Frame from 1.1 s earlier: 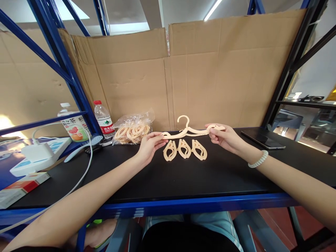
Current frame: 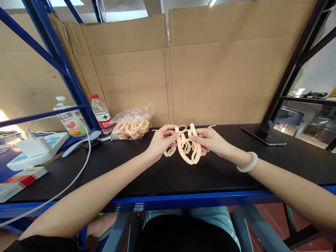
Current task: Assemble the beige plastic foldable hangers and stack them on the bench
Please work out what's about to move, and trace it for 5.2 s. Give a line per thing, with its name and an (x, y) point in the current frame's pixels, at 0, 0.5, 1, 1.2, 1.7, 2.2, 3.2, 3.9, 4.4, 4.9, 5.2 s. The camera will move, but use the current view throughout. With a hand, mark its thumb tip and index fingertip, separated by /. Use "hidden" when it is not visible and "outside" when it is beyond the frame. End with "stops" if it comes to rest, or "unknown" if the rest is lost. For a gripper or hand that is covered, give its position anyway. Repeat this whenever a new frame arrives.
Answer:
beige foldable hanger: (188, 149) (190, 154) hidden hidden (216, 144) (214, 147) stops
left hand: (181, 133)/(179, 129) (186, 138)/(183, 138) (186, 139)/(183, 136) (180, 135)/(178, 133) (172, 132)/(171, 130) (170, 132)/(170, 130) (157, 138)/(162, 135) (160, 139)/(164, 134) stops
right hand: (189, 137)/(190, 143) (186, 144)/(185, 148) (188, 141)/(189, 146) (198, 129)/(200, 134) (207, 138)/(216, 136) (207, 144)/(208, 137) (213, 136)/(214, 136) (211, 132)/(207, 127) (210, 132)/(207, 131) stops

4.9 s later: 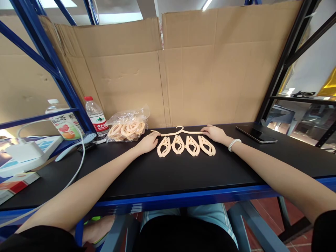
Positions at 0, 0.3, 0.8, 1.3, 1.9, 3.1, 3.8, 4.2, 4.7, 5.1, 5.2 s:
beige foldable hanger: (182, 131) (182, 129) (178, 121) (177, 118) (176, 117) (179, 119) (182, 145) (182, 145) (184, 146) (183, 153) (184, 154)
left hand: (157, 140)/(162, 136) (158, 141)/(162, 135) (164, 134)/(161, 124) (164, 128)/(164, 126) (157, 127)/(160, 127) (161, 129)/(160, 130) (176, 134)/(174, 138) (177, 135)/(176, 138) (179, 138)/(178, 140) (182, 140)/(180, 143) (182, 140)/(179, 144)
right hand: (203, 131)/(202, 133) (204, 131)/(203, 133) (203, 126)/(202, 128) (202, 124)/(202, 125) (205, 120)/(203, 123) (199, 123)/(200, 124) (187, 132)/(187, 140) (184, 139)/(186, 143) (184, 142)/(186, 146) (180, 148)/(181, 153) (180, 148)/(182, 154)

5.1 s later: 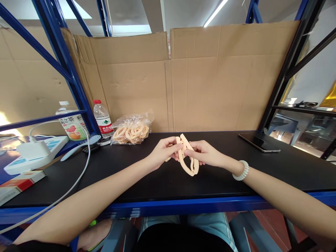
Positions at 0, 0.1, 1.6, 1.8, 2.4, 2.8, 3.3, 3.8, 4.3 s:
beige foldable hanger: (211, 154) (211, 154) (211, 154) (211, 154) (209, 154) (204, 150) (203, 146) (199, 142) (199, 143)
beige foldable hanger: (188, 158) (189, 160) (224, 150) (223, 151) (226, 155) (217, 146) (217, 147) (211, 143) (211, 142)
beige foldable hanger: (195, 152) (195, 152) (195, 152) (195, 152) (195, 152) (194, 153) (190, 148) (188, 145) (187, 145)
beige foldable hanger: (181, 150) (181, 150) (181, 150) (181, 150) (181, 149) (181, 149) (178, 146) (177, 142) (177, 143)
beige foldable hanger: (167, 159) (167, 159) (167, 159) (167, 159) (167, 150) (166, 148) (165, 146) (164, 143) (164, 142)
left hand: (186, 145)/(184, 148) (186, 146)/(183, 149) (171, 136)/(171, 133) (170, 136)/(170, 134) (183, 163)/(186, 150) (185, 168)/(187, 153) (184, 165)/(186, 152) (180, 155)/(182, 145) (180, 155)/(182, 146)
right hand: (184, 154)/(185, 159) (184, 153)/(186, 159) (218, 147)/(224, 147) (218, 149)/(224, 148) (206, 159)/(201, 141) (198, 163)/(194, 146) (188, 157)/(190, 144) (192, 147)/(191, 136) (193, 148)/(195, 137)

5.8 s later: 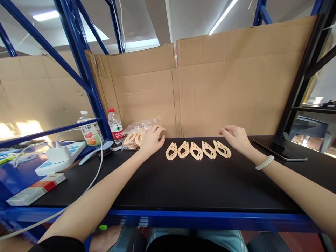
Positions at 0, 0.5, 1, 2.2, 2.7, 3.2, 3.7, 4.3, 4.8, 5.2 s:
beige foldable hanger: (209, 150) (208, 149) (205, 142) stops
beige foldable hanger: (223, 149) (220, 148) (216, 143) (216, 143) (216, 143) (217, 142) (224, 148) (228, 160) (232, 164) (230, 167)
beige foldable hanger: (196, 151) (196, 151) (194, 144) stops
beige foldable hanger: (172, 152) (172, 149) (172, 144) stops
empty clear plastic bag: (143, 127) (146, 125) (146, 125) (203, 168) (205, 170) (208, 168) (206, 166) (202, 165) stops
left hand: (163, 136)/(165, 131) (188, 161)/(188, 147) (193, 156)/(191, 146) (196, 189)/(203, 189) (189, 167)/(194, 156) (192, 172)/(191, 167) (189, 169)/(197, 172) (192, 172)/(201, 172) stops
right hand: (223, 130)/(220, 136) (205, 153)/(202, 144) (196, 149)/(195, 142) (216, 133)/(212, 132) (215, 136)/(209, 137) (221, 143)/(211, 140) (232, 145)/(221, 143) (250, 178)/(234, 168) (254, 175)/(241, 168) (253, 191)/(234, 182)

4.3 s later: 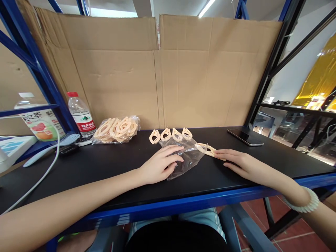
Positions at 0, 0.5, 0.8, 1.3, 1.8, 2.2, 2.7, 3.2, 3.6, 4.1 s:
beige foldable hanger: (207, 150) (211, 152) (209, 156) (216, 172) (206, 170) (194, 166) (195, 166) (195, 151) (189, 148) (187, 150)
empty clear plastic bag: (184, 156) (184, 156) (185, 156) (190, 164) (185, 156) (185, 155) (193, 154) (186, 161) (182, 161) (186, 163)
left hand: (174, 163)/(183, 163) (174, 164)/(184, 163) (174, 165)/(184, 164) (179, 178)/(186, 177) (208, 215)/(207, 186) (202, 213)/(203, 189) (195, 209)/(201, 188) (194, 210)/(202, 188) (192, 208)/(199, 187) (186, 196)/(185, 176)
right hand: (224, 164)/(212, 156) (228, 161)/(217, 156) (227, 175)/(212, 169) (248, 205)/(229, 191) unknown

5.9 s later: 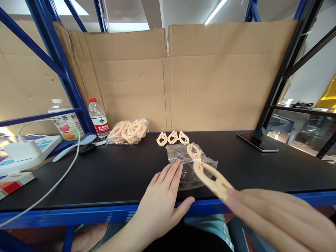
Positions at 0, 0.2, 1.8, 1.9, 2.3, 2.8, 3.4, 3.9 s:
beige foldable hanger: (213, 179) (191, 177) (175, 155) stops
beige foldable hanger: (184, 138) (184, 138) hidden hidden (206, 145) (206, 144) (205, 144) (218, 174)
left hand: (191, 197)/(185, 167) (190, 197)/(184, 167) (188, 194)/(178, 174) (188, 194)/(179, 174) (188, 194)/(178, 174) (188, 194)/(178, 173) (188, 193)/(178, 173) (188, 193)/(180, 168)
right hand: (246, 238)/(221, 212) (205, 202)/(192, 193) unknown

